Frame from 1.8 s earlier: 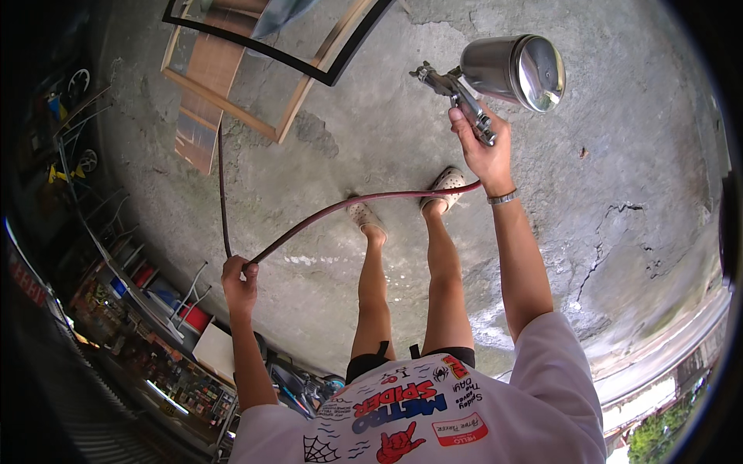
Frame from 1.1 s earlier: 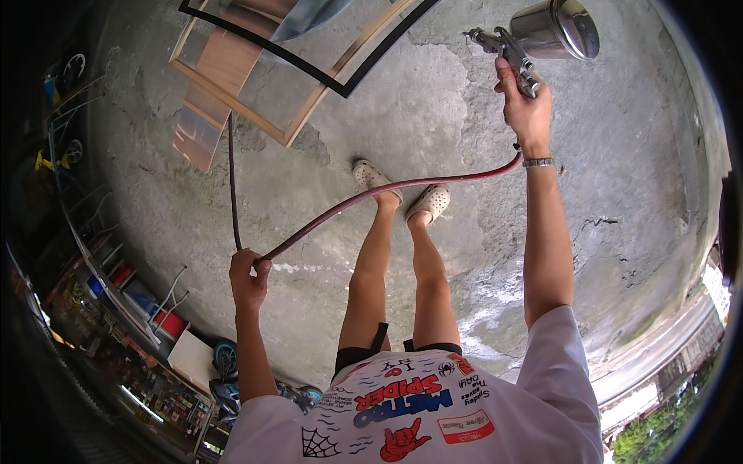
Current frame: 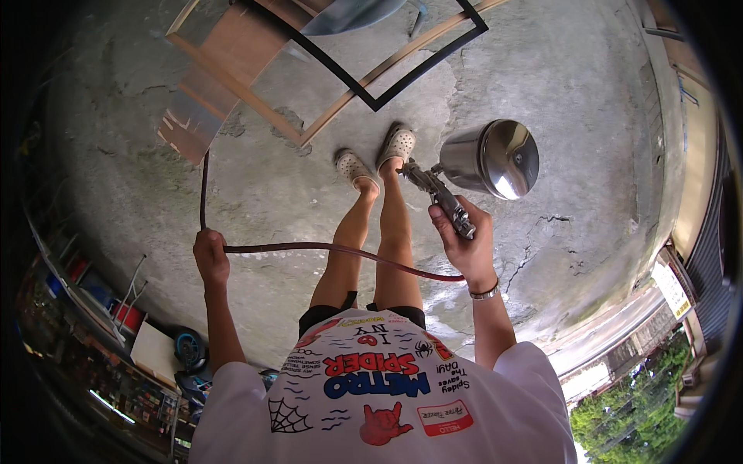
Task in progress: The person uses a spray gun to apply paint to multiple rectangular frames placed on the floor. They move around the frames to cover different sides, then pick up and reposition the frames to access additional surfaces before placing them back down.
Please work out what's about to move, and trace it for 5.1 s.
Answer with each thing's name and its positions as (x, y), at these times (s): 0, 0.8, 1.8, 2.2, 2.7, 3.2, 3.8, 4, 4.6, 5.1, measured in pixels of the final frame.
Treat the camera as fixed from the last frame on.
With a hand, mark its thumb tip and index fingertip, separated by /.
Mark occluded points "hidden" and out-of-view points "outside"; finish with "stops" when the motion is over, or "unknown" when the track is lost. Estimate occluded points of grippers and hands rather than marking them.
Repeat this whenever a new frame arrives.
silver spray gun with paint cup: (467, 172) (560, 80) (627, 15) hidden hidden outside hidden hidden outside hidden
red air hose: (319, 246) (349, 216) (284, 165) (276, 105) (196, 91) (173, 147) (192, 44) (177, 68) (140, 125) (158, 56)
left hand: (212, 230)/(219, 245) (223, 238)/(232, 251) (191, 251)/(195, 255) (189, 209)/(196, 231) (87, 183)/(102, 211) (60, 229)/(80, 244) (82, 154)/(101, 184) (69, 165)/(88, 190) (55, 179)/(71, 198) (64, 146)/(80, 170)
right hand: (431, 212)/(439, 208) (521, 101)/(521, 117) outside/(569, 6) unknown

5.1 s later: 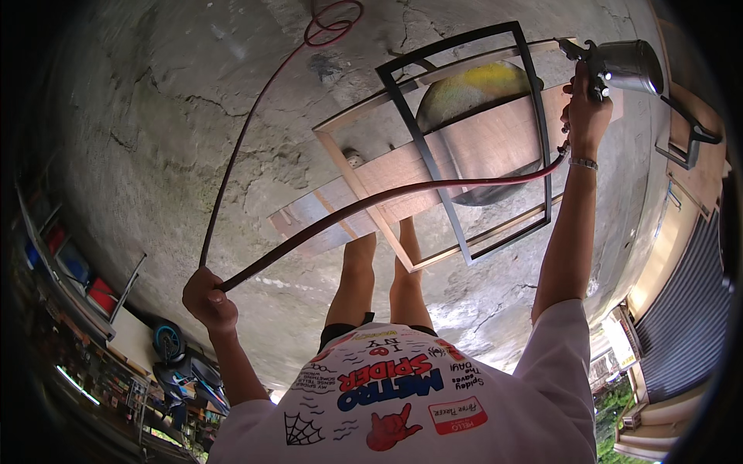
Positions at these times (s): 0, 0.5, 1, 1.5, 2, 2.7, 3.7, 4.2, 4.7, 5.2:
silver spray gun with paint cup: (608, 66) (550, 128) (549, 104) (593, 85) (545, 258) (595, 344) (693, 172) (639, 40) (617, 64) (608, 22)
red air hose: (354, 209) (318, 217) (327, 208) (355, 199) (333, 278) (447, 308) (596, 218) (586, 146) (601, 164) (583, 143)
left hand: (214, 290)/(216, 294) (163, 286)/(181, 293) (176, 283)/(188, 291) (204, 274)/(210, 281) (212, 308)/(212, 315) (393, 315)/(387, 320) (569, 239)/(559, 235) (580, 201)/(574, 203) (586, 206)/(579, 213) (586, 199)/(576, 204)
right hand: (578, 64)/(569, 84) (514, 137)/(503, 141) (510, 117)/(503, 128) (563, 85)/(552, 100) (501, 277)/(498, 267) (572, 353)/(569, 341) (681, 179)/(672, 170) (629, 53)/(616, 51) (621, 93)/(612, 94) (602, 38)/(591, 40)

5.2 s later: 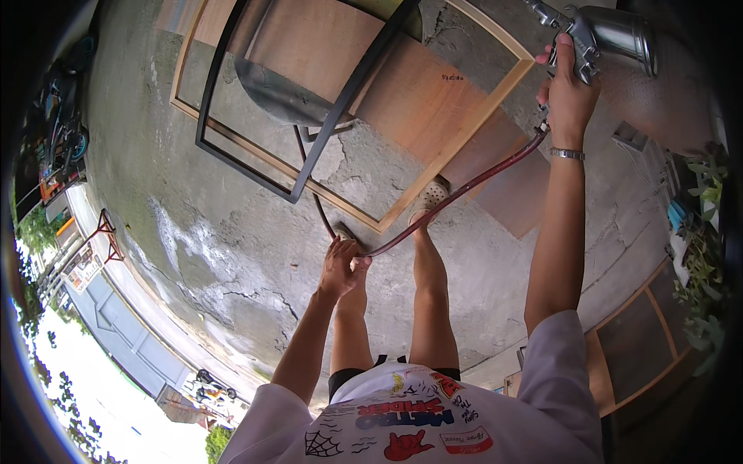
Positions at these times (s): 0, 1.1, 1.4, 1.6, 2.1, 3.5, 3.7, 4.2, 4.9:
silver spray gun with paint cup: (592, 37) (368, 274) (451, 214) (438, 224) (452, 147) (376, 259) (323, 282) outside (431, 123)
red air hose: (435, 210) (328, 286) (350, 272) (351, 278) (377, 271) (344, 295) (330, 291) (387, 249) (356, 286)
left hand: (371, 257)/(358, 252) (304, 282)/(289, 273) (304, 278)/(288, 271) (302, 279)/(287, 272) (329, 279)/(312, 274) (299, 286)/(290, 278) (296, 281)/(288, 273) (313, 272)/(305, 267) (294, 285)/(283, 277)
right hand: (560, 37)/(547, 49) (348, 302)/(356, 295) (402, 233)/(406, 237) (395, 246)/(402, 250) (416, 190)/(425, 198) (349, 293)/(363, 292) (305, 316)/(319, 312) (444, 40)/(465, 81) (388, 185)/(404, 194)

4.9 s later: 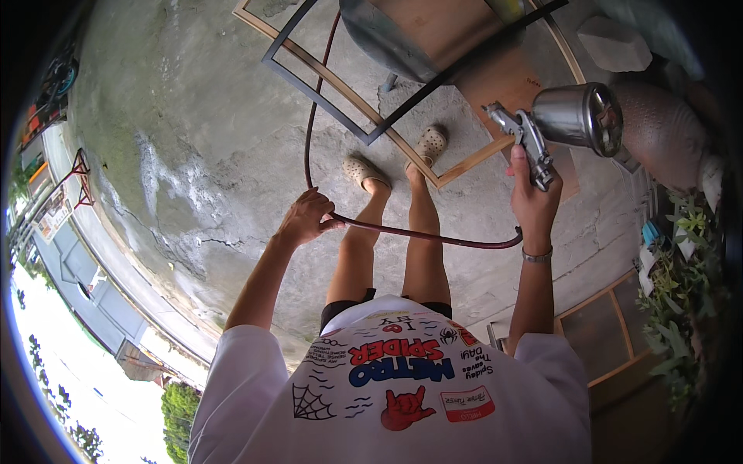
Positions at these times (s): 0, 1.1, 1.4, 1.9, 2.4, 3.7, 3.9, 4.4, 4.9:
silver spray gun with paint cup: (553, 122) (387, 51) (363, 42) outside outside hidden hidden (640, 105) hidden
red air hose: (406, 233) (292, 192) (287, 190) (352, 66) (322, 129) (316, 25) (287, 51) (316, 63) (316, 59)
left hand: (341, 226)/(328, 217) (214, 161)/(222, 176) (211, 153)/(211, 173) (260, 116)/(254, 133) (232, 130)/(229, 154) (195, 78)/(194, 106) (169, 73)/(167, 101) (191, 60)/(186, 81) (196, 33)/(188, 51)
right hand: (513, 151)/(512, 160) (352, 87)/(360, 101) (330, 86)/(342, 96) outside outside unknown

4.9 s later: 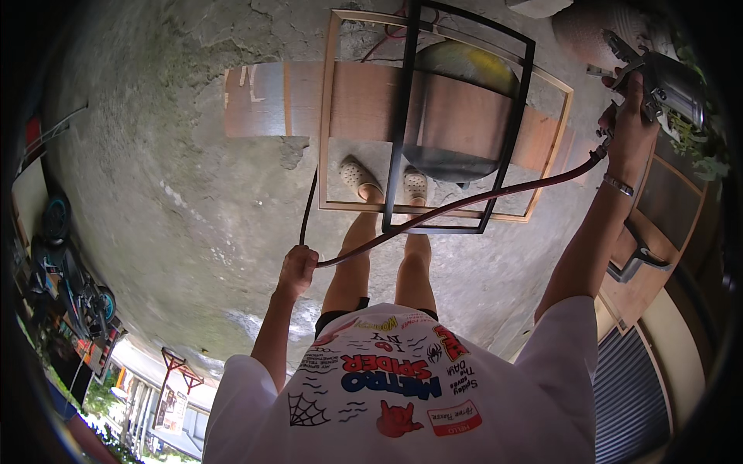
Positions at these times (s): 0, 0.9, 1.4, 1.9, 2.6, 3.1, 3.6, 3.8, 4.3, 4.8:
silver spray gun with paint cup: (654, 84) (493, 324) hidden hidden hidden hidden hidden hidden hidden hidden
red air hose: (430, 215) (307, 248) (154, 145) hidden hidden hidden hidden hidden hidden hidden
left hand: (317, 252)/(313, 264) (206, 207)/(215, 207) (113, 137)/(123, 129) (85, 112)/(93, 111) (73, 57)/(78, 57) unknown
right hand: (636, 73)/(618, 74) (386, 340)/(394, 312) unknown

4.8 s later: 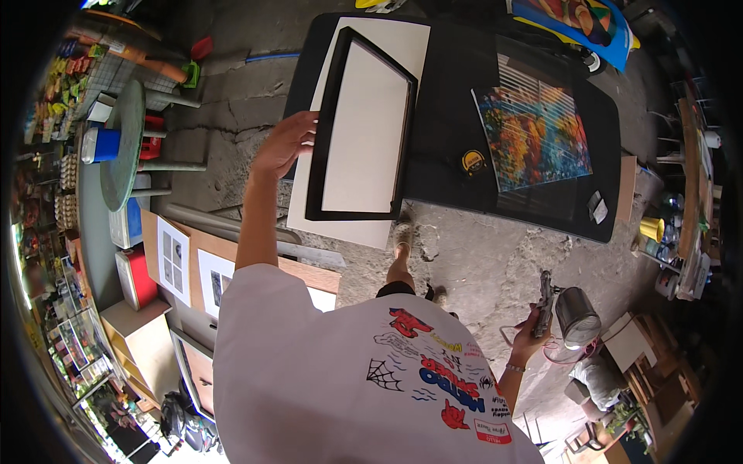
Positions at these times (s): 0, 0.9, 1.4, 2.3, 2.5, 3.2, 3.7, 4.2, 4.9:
silver spray gun with paint cup: (565, 313) (550, 404) outside outside outside outside outside outside outside
red air hose: (550, 357) (503, 368) (505, 405) (501, 451) (504, 459) outside outside outside (548, 462)
small black picture frame: (363, 130) (535, 279) (586, 401) (564, 427) (567, 417) (559, 450) (551, 459) (570, 449) (557, 442)
left hand: (315, 119)/(324, 117) (572, 292)/(560, 272) (602, 422)/(600, 418) (574, 432)/(572, 429) (575, 426)/(573, 422) (563, 459)/(566, 452) (562, 462)/(561, 457) (581, 458)/(580, 453) (566, 451)/(567, 447)
right hand: (535, 309)/(541, 302) (536, 390)/(539, 384) outside outside outside outside outside outside outside

